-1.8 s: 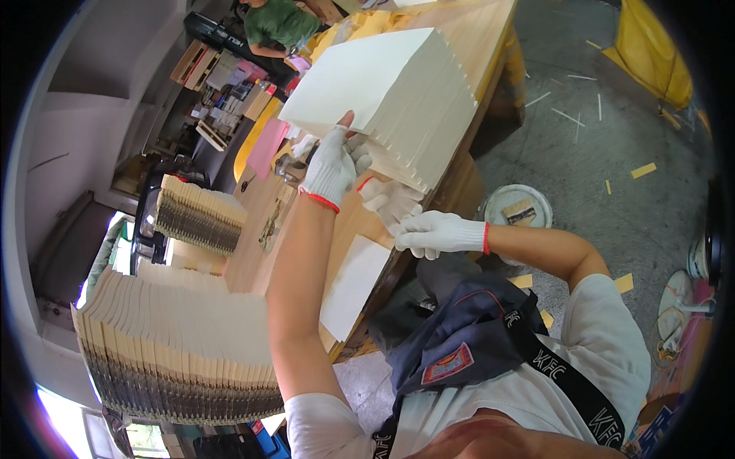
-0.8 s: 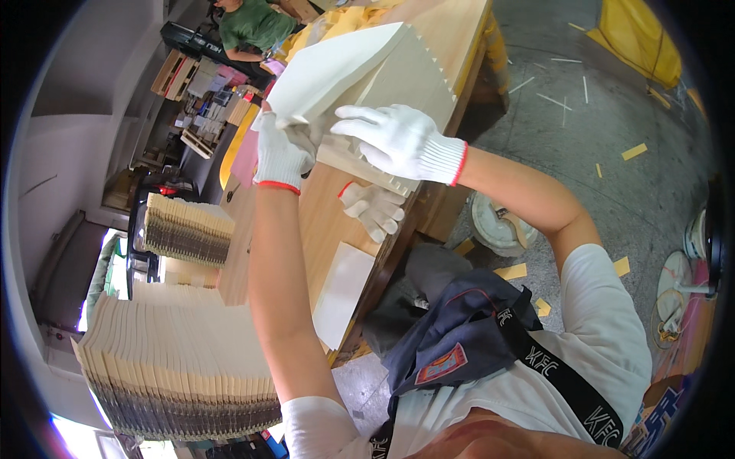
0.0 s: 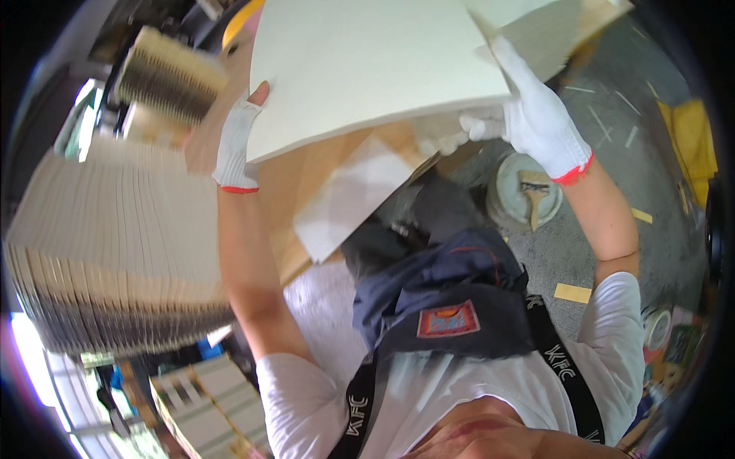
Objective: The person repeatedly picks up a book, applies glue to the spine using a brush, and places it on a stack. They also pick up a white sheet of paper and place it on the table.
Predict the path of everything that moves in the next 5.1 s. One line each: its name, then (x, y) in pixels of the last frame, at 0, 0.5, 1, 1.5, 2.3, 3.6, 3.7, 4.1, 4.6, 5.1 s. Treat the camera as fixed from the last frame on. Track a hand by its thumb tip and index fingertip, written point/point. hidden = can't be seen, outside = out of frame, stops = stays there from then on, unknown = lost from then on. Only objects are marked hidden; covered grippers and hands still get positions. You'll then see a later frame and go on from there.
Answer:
bundle of white sheets with a printed folded edge: (373, 63) (308, 166) (308, 169) (307, 170) (311, 168) (303, 172) (302, 173) (298, 172) (296, 168) (301, 165)
left hand: (259, 90)/(276, 84) (285, 205)/(280, 204) (317, 248)/(292, 241) (318, 248)/(296, 242) (318, 247)/(297, 243) (328, 254)/(321, 244) (328, 253)/(323, 243) (317, 250)/(323, 235) (308, 223)/(303, 223) (310, 219)/(301, 225)
right hand: (488, 39)/(447, 67) (356, 136)/(370, 134) (389, 184)/(389, 139) (387, 183)/(385, 135) (385, 183)/(385, 134) unknown

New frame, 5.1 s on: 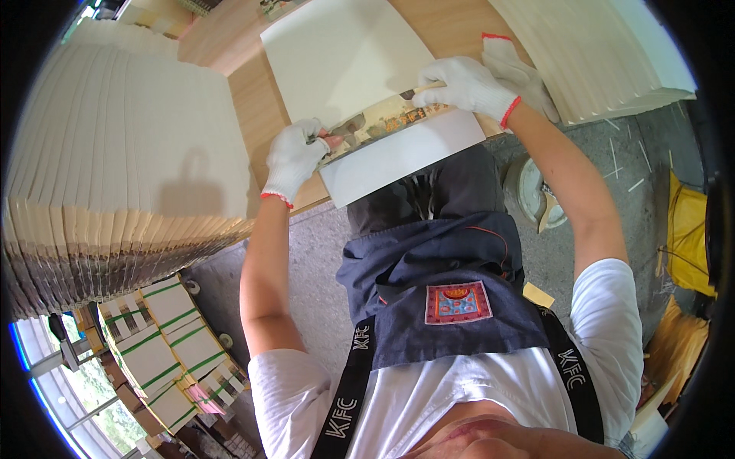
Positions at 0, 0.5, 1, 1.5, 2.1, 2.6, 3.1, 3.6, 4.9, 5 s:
bundle of white sheets with a printed folded edge: (350, 75) (356, 76) (350, 67) (354, 74) (353, 59) (363, 58) (352, 60) (356, 64) hidden hidden
loose white work glove with red cuff: (517, 76) (517, 76) (505, 94) (412, 145) (480, 118) (336, 185) (499, 68) (511, 81) stops
left hand: (336, 142)/(321, 146) (337, 139)/(329, 98) (337, 135)/(410, 107) (343, 125)/(407, 104) (339, 131)/(410, 101) (333, 130)/(392, 100) (350, 122)/(403, 96) (317, 160)/(327, 151) unknown
right hand: (420, 102)/(434, 94) (416, 99)/(432, 91) (480, 68)/(474, 40) (411, 141)/(390, 132) (456, 125)/(459, 125) (322, 173)/(322, 164) (465, 100)/(449, 75) (472, 98)/(436, 94) unknown

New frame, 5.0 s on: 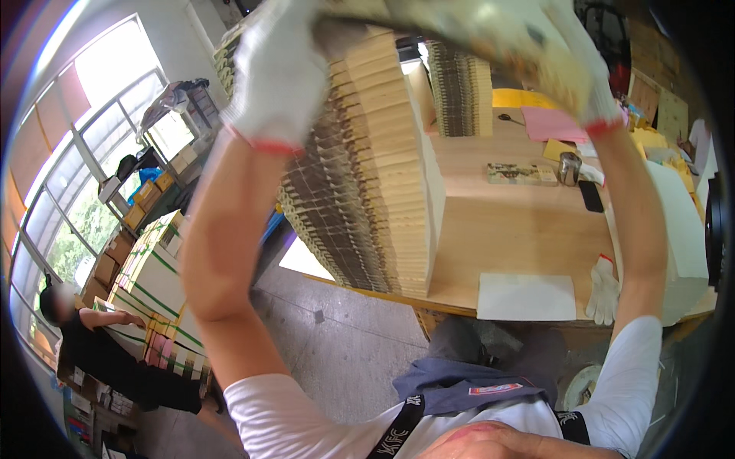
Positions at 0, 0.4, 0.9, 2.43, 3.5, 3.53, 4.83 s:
bundle of white sheets with a printed folded edge: (459, 25) outside outside hidden hidden hidden hidden
wide wooden glue brush: hidden hidden hidden (580, 404) (614, 401) (610, 400) (591, 423)
round white bucket lid: (582, 387) hidden hidden (588, 393) (571, 438) (561, 447) (541, 456)
left hand: (338, 21)/(345, 8) outside (233, 23)/(224, 44) (569, 403)/(568, 401) (553, 425)/(558, 410) (550, 429)/(556, 416) (544, 432)/(552, 422)
right hand: (525, 63)/(528, 20) outside (376, 5)/(384, 10) (564, 420)/(576, 421) (609, 416)/(603, 415) (606, 414)/(602, 413) (592, 439)/(585, 437)

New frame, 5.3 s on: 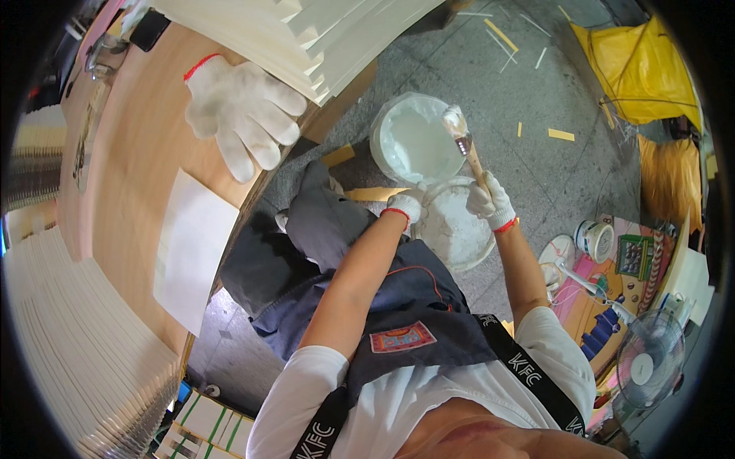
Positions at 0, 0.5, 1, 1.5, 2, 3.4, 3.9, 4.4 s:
wide wooden glue brush: (464, 145) (502, 123) outside outside outside outside outside (366, 73)
round white bucket lid: (455, 224) (421, 145) (459, 150) stops
left hand: (422, 213)/(417, 188) (393, 168)/(373, 156) (421, 178)/(441, 159) outside unknown
right hand: (488, 173)/(464, 170) (515, 161)/(497, 140) (529, 63)/(524, 27) (477, 33)/(461, 5) (474, 14)/outside (325, 64)/outside (403, 54)/(420, 18) (386, 124)/(387, 92)

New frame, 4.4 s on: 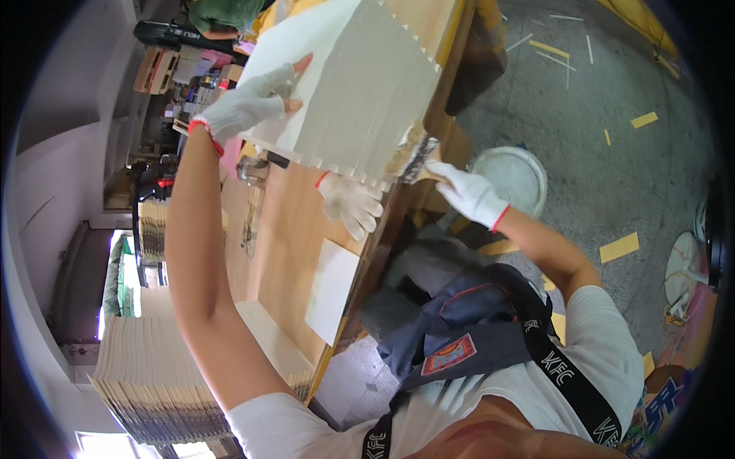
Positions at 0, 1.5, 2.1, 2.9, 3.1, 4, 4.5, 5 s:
wide wooden glue brush: (418, 158) (437, 124) (427, 40) (399, 46) (370, 56) (368, 101) (429, 56) (442, 91)
left hand: (302, 103)/(310, 57) (300, 108)/(305, 62) (302, 101)/(309, 60) (305, 107)/(313, 60) (304, 103)/(299, 74) (304, 108)/(306, 71) (303, 106)/(312, 65) (299, 106)/(296, 98)
right hand: (445, 187)/(436, 165) (441, 160)/(446, 128) (422, 105)/(433, 74) (402, 92)/(413, 59) (375, 112)/(384, 67) (422, 98)/(384, 101) (454, 81)/(437, 49) (460, 124)/(451, 93)

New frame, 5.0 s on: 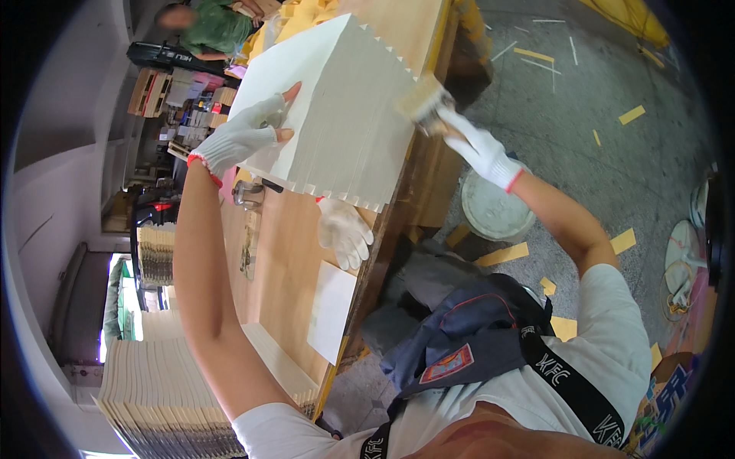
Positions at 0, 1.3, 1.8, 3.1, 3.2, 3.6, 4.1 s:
wide wooden glue brush: (428, 109) (426, 90) (415, 133) (372, 51) (353, 107) (415, 82) (397, 116)
left hand: (290, 133)/(286, 124) (293, 128)/(299, 91) (292, 131)/(296, 86) stops
right hand: (447, 140)/(438, 110) (429, 133)/(434, 107) (417, 184)/(420, 148) (376, 108)/(386, 70) (363, 162)/(372, 114) (414, 133)/(421, 102) (402, 179)/(407, 136)

